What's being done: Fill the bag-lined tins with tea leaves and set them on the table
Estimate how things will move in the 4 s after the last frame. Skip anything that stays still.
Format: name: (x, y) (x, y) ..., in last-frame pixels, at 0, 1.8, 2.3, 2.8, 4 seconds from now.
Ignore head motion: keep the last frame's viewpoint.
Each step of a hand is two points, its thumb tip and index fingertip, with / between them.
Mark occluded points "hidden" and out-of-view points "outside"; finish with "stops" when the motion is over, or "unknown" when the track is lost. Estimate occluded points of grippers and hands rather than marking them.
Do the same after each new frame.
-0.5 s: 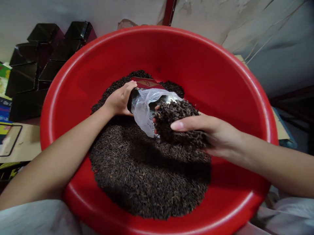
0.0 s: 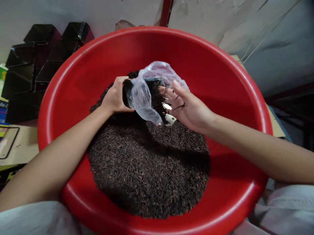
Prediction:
dark red tin lined with a clear plastic bag: (143, 95) hidden hidden hidden (129, 75)
right hand: (168, 84)/(153, 90) (149, 173)/(146, 159) (157, 202)/(147, 177) (172, 117)/(158, 123) (144, 146)/(150, 126)

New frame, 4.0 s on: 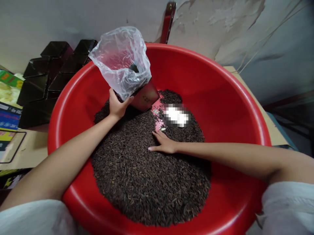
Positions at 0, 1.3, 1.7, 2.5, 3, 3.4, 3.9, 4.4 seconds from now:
dark red tin lined with a clear plastic bag: (133, 85) (152, 106) (153, 110) (153, 109) (143, 89) (133, 83) (147, 95) (153, 108)
left hand: (135, 98)/(120, 87) (142, 119)/(141, 95) (142, 124)/(141, 98) (146, 122)/(143, 96) (143, 109)/(129, 88) (135, 96)/(119, 87) (143, 117)/(136, 91) (143, 123)/(141, 98)
right hand: (146, 152)/(152, 133) (150, 173)/(147, 158) (181, 211)/(153, 172) (163, 103)/(158, 99) (153, 173)/(148, 150) (147, 159)/(150, 134) (145, 175)/(147, 147) (148, 181)/(144, 165)

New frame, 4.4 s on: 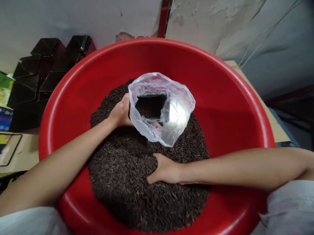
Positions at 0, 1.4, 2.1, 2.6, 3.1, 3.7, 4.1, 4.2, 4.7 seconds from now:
dark red tin lined with a clear plastic bag: (150, 108) (150, 117) (152, 117) (154, 117) (154, 116) (153, 114) (148, 114) (148, 114) (153, 112)

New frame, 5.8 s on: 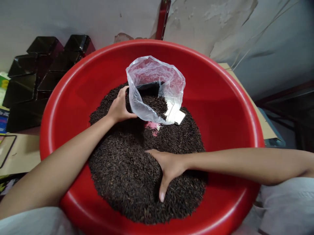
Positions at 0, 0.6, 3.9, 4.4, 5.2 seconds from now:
dark red tin lined with a clear plastic bag: (147, 99) (149, 100) hidden hidden (149, 116)
right hand: (163, 199)/(141, 156) (148, 169)/(146, 156) unknown

